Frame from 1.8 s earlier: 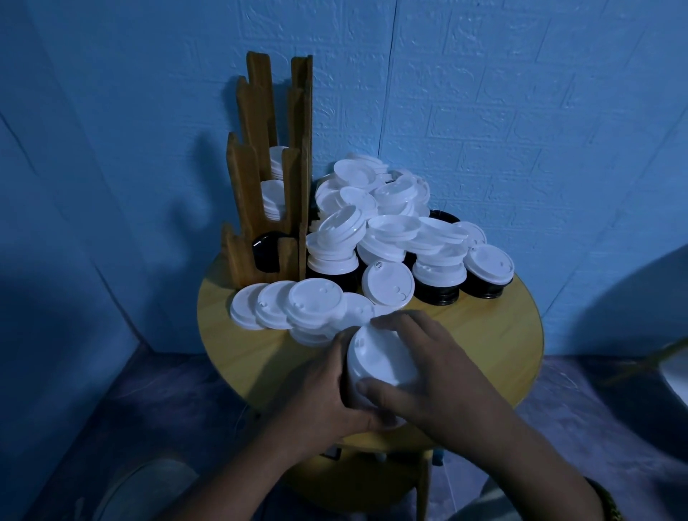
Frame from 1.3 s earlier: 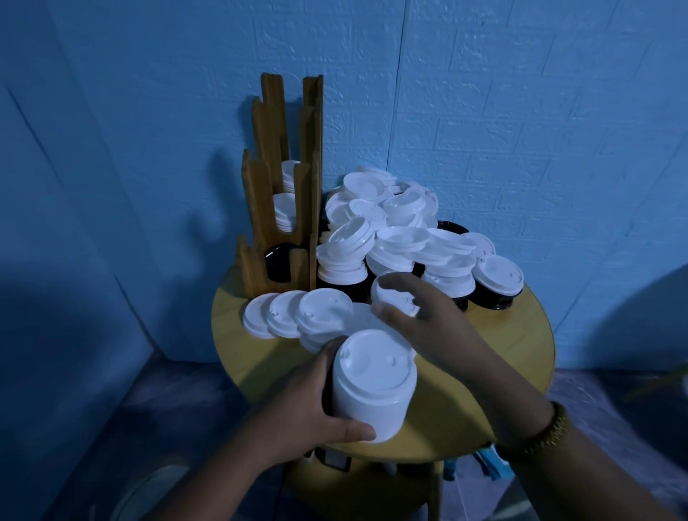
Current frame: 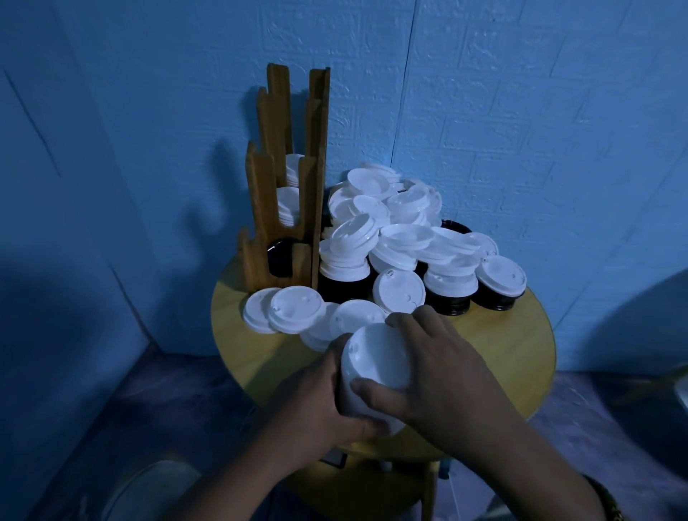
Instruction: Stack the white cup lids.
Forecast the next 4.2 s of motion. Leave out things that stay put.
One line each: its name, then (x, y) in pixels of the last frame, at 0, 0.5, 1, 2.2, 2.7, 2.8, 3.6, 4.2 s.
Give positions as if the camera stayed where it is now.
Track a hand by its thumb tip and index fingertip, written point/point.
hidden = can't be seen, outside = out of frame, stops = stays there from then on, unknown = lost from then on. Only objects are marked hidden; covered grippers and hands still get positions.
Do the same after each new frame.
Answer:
tall stack of white cup lids: (373, 387) (362, 380) (372, 384) (377, 378) (383, 372) stops
white cup lid: (358, 317) (366, 316) (382, 342) hidden hidden hidden hidden hidden
white cup lid: hidden hidden hidden (434, 354) (449, 355) (448, 352) (431, 345) (392, 334)
left hand: (394, 431)/(373, 333) (370, 430)/(354, 325) (383, 427)/(366, 326) (386, 429)/(368, 328) (393, 422)/(373, 326) (392, 421)/(371, 325) (391, 423)/(372, 326) (394, 417)/(379, 331)
right hand: (355, 392)/(378, 329) (367, 343)/(361, 293) (377, 385)/(365, 307) (414, 377)/(432, 346) (424, 362)/(462, 332) (424, 363)/(463, 325) (410, 364)/(423, 315) (376, 376)/(369, 320)

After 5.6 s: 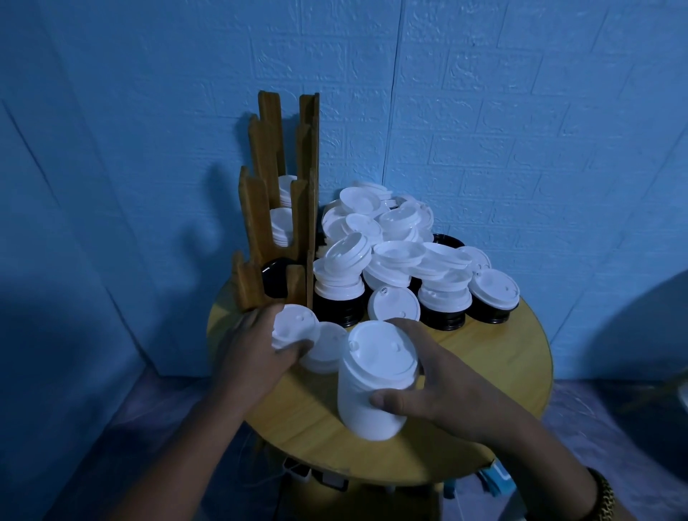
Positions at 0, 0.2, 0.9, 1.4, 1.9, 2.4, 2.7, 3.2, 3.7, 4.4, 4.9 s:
tall stack of white cup lids: (376, 381) (376, 382) (374, 402) (381, 388) (384, 388) (384, 388) (384, 385) (387, 395) (392, 378) (396, 371) (396, 370)
white cup lid: (294, 327) (286, 310) (380, 345) (383, 348) hidden hidden hidden hidden hidden hidden hidden
white cup lid: (263, 334) (263, 334) (263, 334) (263, 334) (263, 334) (262, 342) (254, 334) (411, 330) (402, 342) hidden hidden
white cup lid: (325, 347) (325, 347) (325, 347) (325, 347) (325, 347) (325, 347) (325, 347) (325, 347) (325, 347) (325, 347) (324, 304)
left hand: (309, 344)/(286, 309) (306, 326)/(276, 291) (390, 377)/(376, 308) (399, 417)/(355, 310) (385, 421)/(362, 315) (280, 350)/(254, 333) (279, 345)/(245, 317) (406, 383)/(388, 269) (417, 404)/(367, 318) (371, 384)/(345, 304) (343, 327)/(303, 275)
right hand: (372, 397)/(376, 329) (371, 399)/(376, 329) (372, 403)/(382, 333) (373, 370)/(374, 317) (376, 381)/(374, 326) (378, 380)/(378, 326) (375, 381)/(376, 324) (392, 359)/(385, 294) (379, 352)/(399, 304) (382, 385)/(411, 296) (382, 402)/(404, 328)

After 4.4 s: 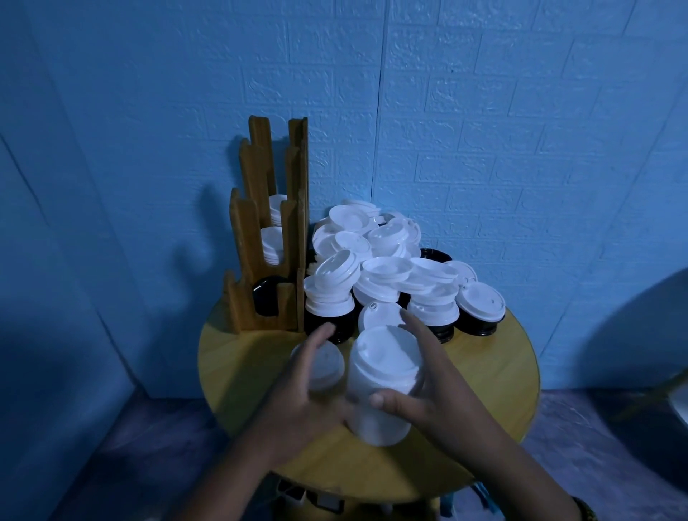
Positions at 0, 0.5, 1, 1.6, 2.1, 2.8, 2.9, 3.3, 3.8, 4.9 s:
tall stack of white cup lids: (383, 387) (384, 385) (371, 393) (372, 384) (350, 366) (347, 360) (347, 360) (348, 360) (348, 361) (370, 386)
white cup lid: (321, 365) (306, 325) (381, 341) (373, 345) hidden hidden hidden hidden hidden hidden
white cup lid: (387, 269) (387, 269) (387, 269) (387, 269) (387, 269) (386, 258) (388, 270) (420, 361) (432, 369) (372, 343)
left hand: (360, 401)/(333, 321) (331, 344)/(292, 294) (399, 383)/(374, 310) (388, 379)/(363, 315) (365, 410)/(340, 351) (357, 399)/(335, 340) (357, 399)/(334, 340) (356, 398)/(335, 344) (360, 402)/(338, 341) (372, 424)/(364, 361)
right hand: (369, 401)/(397, 312) (371, 418)/(392, 343) (365, 431)/(379, 359) (366, 426)/(380, 357) (405, 368)/(398, 335) (404, 289)/(382, 276) (401, 286)/(385, 270) (442, 348)/(441, 345) (417, 385)/(432, 338) (361, 382)/(349, 319)

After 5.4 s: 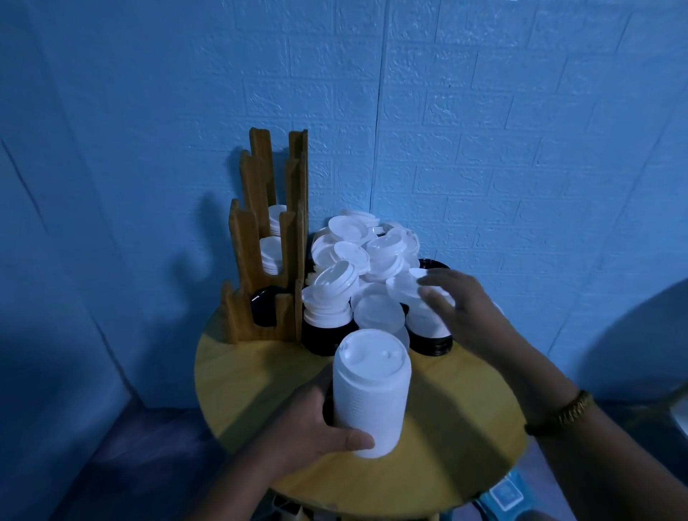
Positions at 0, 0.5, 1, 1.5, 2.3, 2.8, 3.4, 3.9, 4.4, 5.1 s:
white cup lid: (432, 284) (437, 276) (440, 391) (446, 374) (379, 352) (377, 348) hidden hidden hidden hidden
white cup lid: (404, 288) (404, 288) (404, 288) (404, 288) (404, 288) (404, 288) (418, 278) (446, 388) (452, 336) (368, 350)
left hand: (376, 440)/(364, 374) (376, 440)/(362, 370) (382, 442)/(364, 367) (381, 440)/(364, 366) (378, 436)/(368, 382) (379, 434)/(367, 367) (380, 436)/(364, 366) (381, 435)/(366, 361) (381, 437)/(365, 368) (396, 426)/(363, 367)
right hand: (422, 283)/(415, 286) (452, 284)/(452, 276) (459, 379)/(465, 358) (429, 393)/(436, 345) (365, 382)/(362, 331) (379, 374)/(370, 319) (435, 291)/(429, 284) (462, 381)/(479, 368) (435, 353)/(449, 302) (340, 374)/(359, 314)

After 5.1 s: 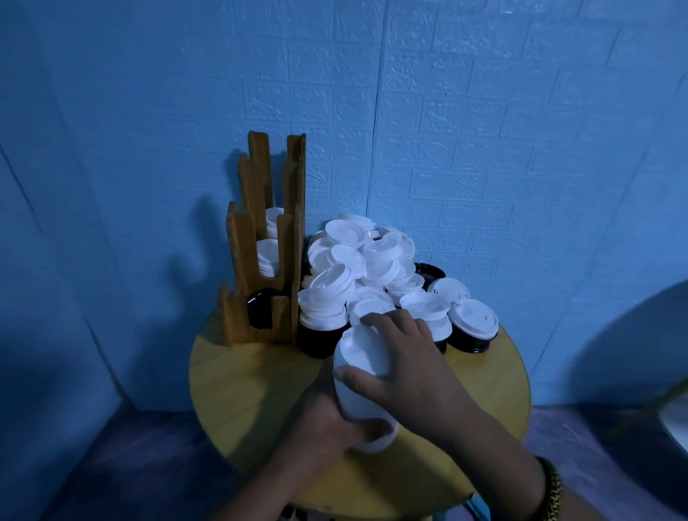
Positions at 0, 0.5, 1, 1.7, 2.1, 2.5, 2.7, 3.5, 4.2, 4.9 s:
white cup lid: (426, 304) (426, 304) (412, 293) (440, 405) (431, 404) (431, 342) (382, 344) (380, 347) hidden hidden
white cup lid: (436, 328) (425, 327) (418, 327) (438, 363) (438, 363) (438, 363) (438, 363) (438, 363) (436, 396) (389, 340)
left hand: (391, 428)/(359, 370) (383, 432)/(365, 360) (387, 433)/(365, 357) (387, 431)/(368, 355) (385, 433)/(366, 357) (384, 431)/(366, 357) (387, 427)/(360, 343) (402, 415)/(367, 335) (395, 427)/(359, 350) (396, 424)/(375, 356)
right hand: (337, 376)/(355, 317) (381, 337)/(372, 305) (425, 306)/(422, 318) (461, 393)/(468, 380) (422, 438)/(426, 369) (425, 363)/(439, 307) (365, 374)/(376, 307) (368, 362)/(373, 311) (412, 398)/(460, 363) (365, 369)/(375, 304)

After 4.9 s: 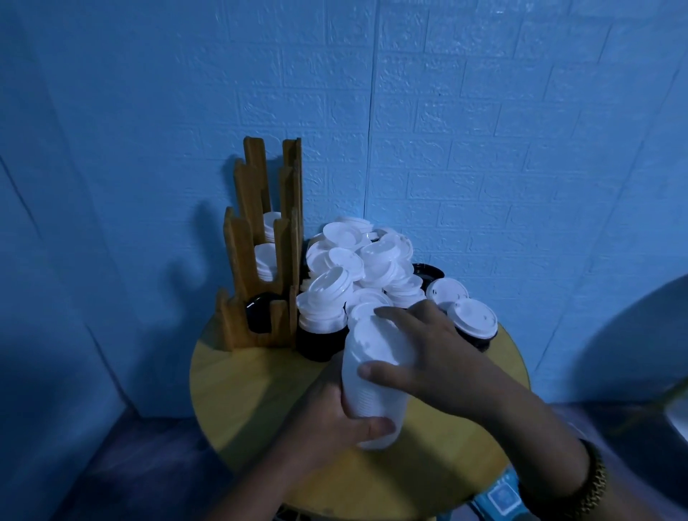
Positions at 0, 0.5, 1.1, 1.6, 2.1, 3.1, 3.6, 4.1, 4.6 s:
tall stack of white cup lids: (374, 389) (376, 392) (376, 384) (374, 379) (377, 382) (376, 371) (376, 372) (377, 372) (370, 398)
white cup lid: (472, 318) (472, 318) (472, 318) (472, 318) (472, 318) (464, 325) (471, 315) (464, 300) (373, 345)
left hand: (395, 425)/(373, 358) (390, 427)/(373, 370) (398, 422)/(364, 357) (406, 392)/(365, 325) (405, 406)/(367, 331) (399, 413)/(368, 350) (397, 412)/(366, 353) (399, 414)/(365, 351) (381, 436)/(368, 368)
right hand: (361, 371)/(371, 306) (357, 371)/(361, 320) (346, 355)/(378, 319) (353, 351)/(374, 318) (374, 342)/(377, 310) (448, 343)/(476, 314) (465, 312)/(461, 311) (460, 314)/(464, 289) (371, 379)/(362, 317)

